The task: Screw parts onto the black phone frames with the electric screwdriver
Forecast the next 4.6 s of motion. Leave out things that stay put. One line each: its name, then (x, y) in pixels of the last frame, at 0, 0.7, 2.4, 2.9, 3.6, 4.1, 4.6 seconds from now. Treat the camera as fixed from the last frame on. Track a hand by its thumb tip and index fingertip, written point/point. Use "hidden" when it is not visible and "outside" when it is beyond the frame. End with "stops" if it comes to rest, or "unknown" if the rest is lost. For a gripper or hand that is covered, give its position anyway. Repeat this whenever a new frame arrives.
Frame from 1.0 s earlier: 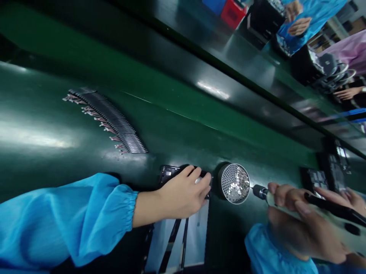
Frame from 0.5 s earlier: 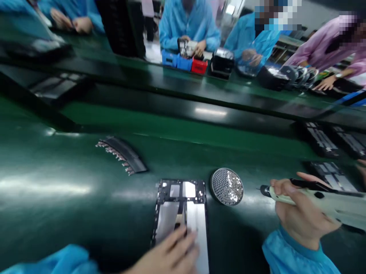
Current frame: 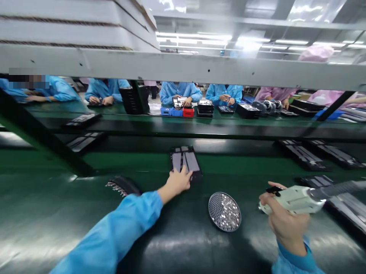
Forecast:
black phone frame with silver panels: (185, 163) (176, 150) stops
white electric screwdriver: (295, 200) (279, 191) (241, 199) stops
left hand: (188, 186)/(191, 175) (156, 206)/(155, 190) (48, 45)/(48, 31) outside unknown
right hand: (263, 192)/(270, 192) (259, 187)/(263, 182) unknown

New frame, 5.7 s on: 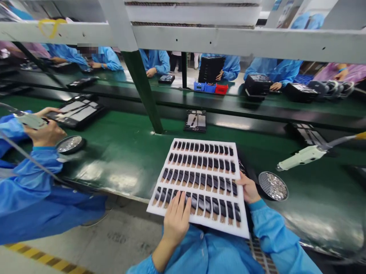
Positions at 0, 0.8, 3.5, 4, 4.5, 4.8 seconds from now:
white foam tray with cardboard backing: (200, 181) (203, 183) (255, 171) (264, 163) (184, 170) (181, 178)
batch of black parts with copper tips: (200, 181) (203, 184) (253, 181) (261, 170) hidden hidden
left hand: (182, 211)/(190, 199) (188, 209)/(194, 200) (240, 208)/(229, 189) (249, 204)/(240, 185) (198, 193)/(199, 187) (188, 198)/(187, 189)

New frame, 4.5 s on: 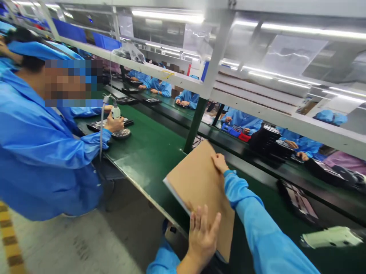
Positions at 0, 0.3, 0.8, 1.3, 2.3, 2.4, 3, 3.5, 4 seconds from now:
white foam tray with cardboard backing: (203, 194) (196, 202) (200, 201) (198, 200) (202, 188) (202, 194) (209, 188) (228, 174) outside
left hand: (211, 225)/(219, 216) (199, 226)/(200, 216) (173, 182)/(172, 175) (172, 181)/(171, 176) (176, 171)/(173, 169) (177, 170)/(173, 169) (184, 161)/(180, 161) (196, 158)/(185, 156) (269, 253)/(262, 234)
right hand: (211, 160)/(214, 158) (201, 165)/(205, 160) (188, 164)/(191, 158) (186, 176)/(189, 163) (228, 205)/(233, 192) (229, 205)/(233, 192) (239, 198)/(242, 186) (247, 217)/(262, 190) (350, 258)/(348, 247)

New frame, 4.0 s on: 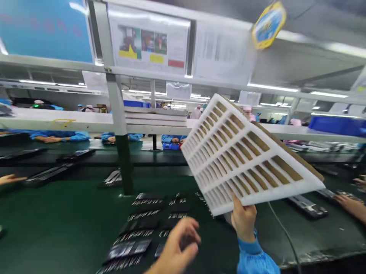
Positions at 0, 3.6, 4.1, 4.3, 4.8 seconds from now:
white foam tray with cardboard backing: (240, 156) outside hidden hidden hidden
batch of black parts with copper tips: (146, 232) (146, 232) (146, 232) (146, 232) (155, 217)
right hand: (233, 192)/(235, 187) outside unknown

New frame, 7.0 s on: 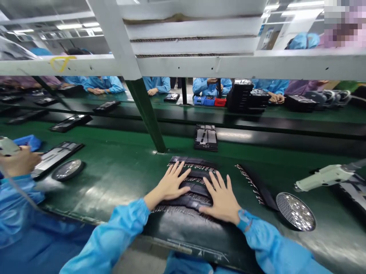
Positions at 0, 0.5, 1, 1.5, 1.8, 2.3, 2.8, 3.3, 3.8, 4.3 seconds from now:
black phone frame with silver panels: (206, 138) (206, 138) (206, 138) (206, 138) (206, 138) (206, 138) (193, 127) (225, 169) (234, 225) (229, 225)
white electric screwdriver: (323, 177) (323, 177) (323, 177) (323, 177) (323, 177) (323, 177) (323, 177) (316, 172) outside (361, 180)
curved row of small black parts: (256, 184) (256, 184) (256, 184) (256, 184) (256, 184) (256, 184) (256, 184) (256, 184) (256, 184) (240, 165)
batch of black parts with copper tips: (190, 190) (185, 192) (162, 195) (158, 198) (158, 196) (158, 186) stops
left hand: (189, 187)/(190, 168) (174, 209)/(184, 178) (164, 209)/(159, 188) (168, 203)/(155, 190) (169, 199)/(156, 188) (187, 156)/(185, 145) (187, 134)/(184, 131) (203, 185)/(216, 171) (236, 246)/(238, 227) (257, 190)/(254, 179)
right hand: (198, 203)/(203, 175) (209, 218)/(198, 181) (175, 191)/(174, 173) (165, 186)/(160, 170) (167, 178)/(161, 164) (241, 214)/(233, 197) (319, 205)/(323, 214) (300, 168)/(309, 164) (348, 173)/(351, 170) (331, 177)/(335, 175)

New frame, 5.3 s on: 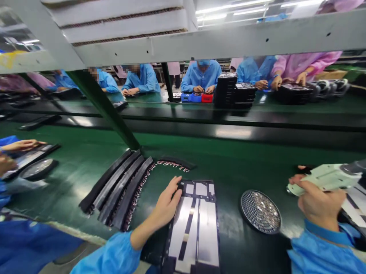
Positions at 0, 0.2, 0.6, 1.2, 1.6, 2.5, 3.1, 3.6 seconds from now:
black phone frame with silver panels: (193, 226) (195, 228) (211, 226) stops
white electric screwdriver: (324, 180) (331, 177) (347, 167) (320, 170) (298, 172) (320, 171) (289, 169) (278, 169)
single small black part: hidden hidden hidden (197, 163) (221, 177) (223, 175) stops
left hand: (180, 187)/(183, 180) (181, 203)/(186, 204) (201, 181)/(202, 186) (199, 166)/(201, 168) (223, 177)/(223, 180) (251, 220)/(246, 222) (220, 173)/(226, 174) (220, 170)/(224, 171)
right hand: (295, 176)/(303, 174) (302, 176)/(309, 172) (317, 162)/(323, 162) unknown

